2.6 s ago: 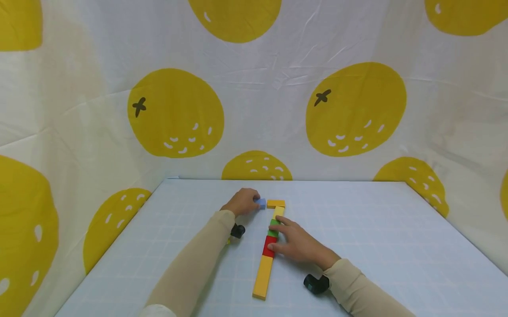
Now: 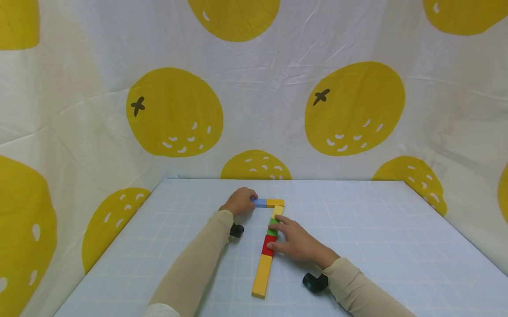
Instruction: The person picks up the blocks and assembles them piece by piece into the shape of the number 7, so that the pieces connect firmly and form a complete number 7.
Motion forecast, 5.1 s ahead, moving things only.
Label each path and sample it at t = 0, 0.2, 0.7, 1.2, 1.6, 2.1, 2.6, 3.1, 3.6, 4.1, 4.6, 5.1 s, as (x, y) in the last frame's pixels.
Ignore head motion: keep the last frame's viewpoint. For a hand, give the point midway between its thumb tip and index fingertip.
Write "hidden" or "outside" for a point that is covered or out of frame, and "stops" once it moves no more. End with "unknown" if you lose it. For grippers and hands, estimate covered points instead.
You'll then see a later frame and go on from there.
small bright yellow block: (225, 239) (225, 239) (225, 239) (225, 239) (225, 239) (225, 239) (224, 237) (224, 237) (226, 231) (228, 221) (234, 210) (238, 206)
left hand: (255, 205) (255, 205) (252, 202) (242, 215) (234, 220) (224, 230) (224, 241) (224, 242) (226, 235) (229, 224) (234, 214) (238, 208)

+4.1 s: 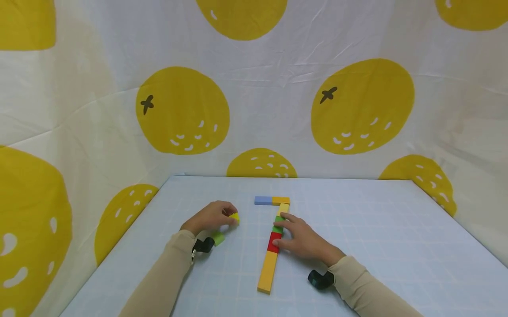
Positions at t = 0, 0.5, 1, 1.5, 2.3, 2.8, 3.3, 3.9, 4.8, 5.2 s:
small bright yellow block: (234, 217) (240, 207) (243, 203) (247, 199) stops
left hand: (235, 221) (240, 211) (244, 206) (248, 201) (251, 201) (252, 200) (252, 200) (252, 199) (238, 210) (229, 217)

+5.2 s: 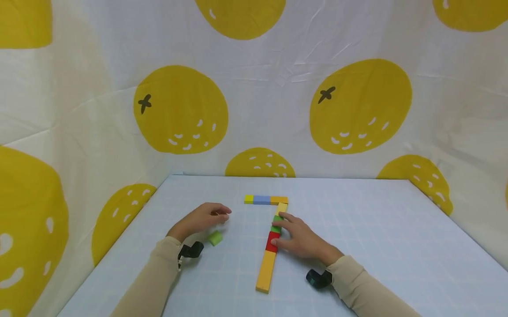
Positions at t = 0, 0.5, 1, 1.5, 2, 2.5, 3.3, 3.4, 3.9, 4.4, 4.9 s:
small light green block: (215, 238) (215, 238) (216, 237) (216, 237) (220, 232) (227, 226) (233, 209) (233, 208) (234, 202) (238, 199) (239, 199)
left hand: (228, 217) (216, 228) (218, 238) (216, 240) (221, 235) (227, 226) (233, 209) (234, 209) (235, 204) (238, 201) (240, 200)

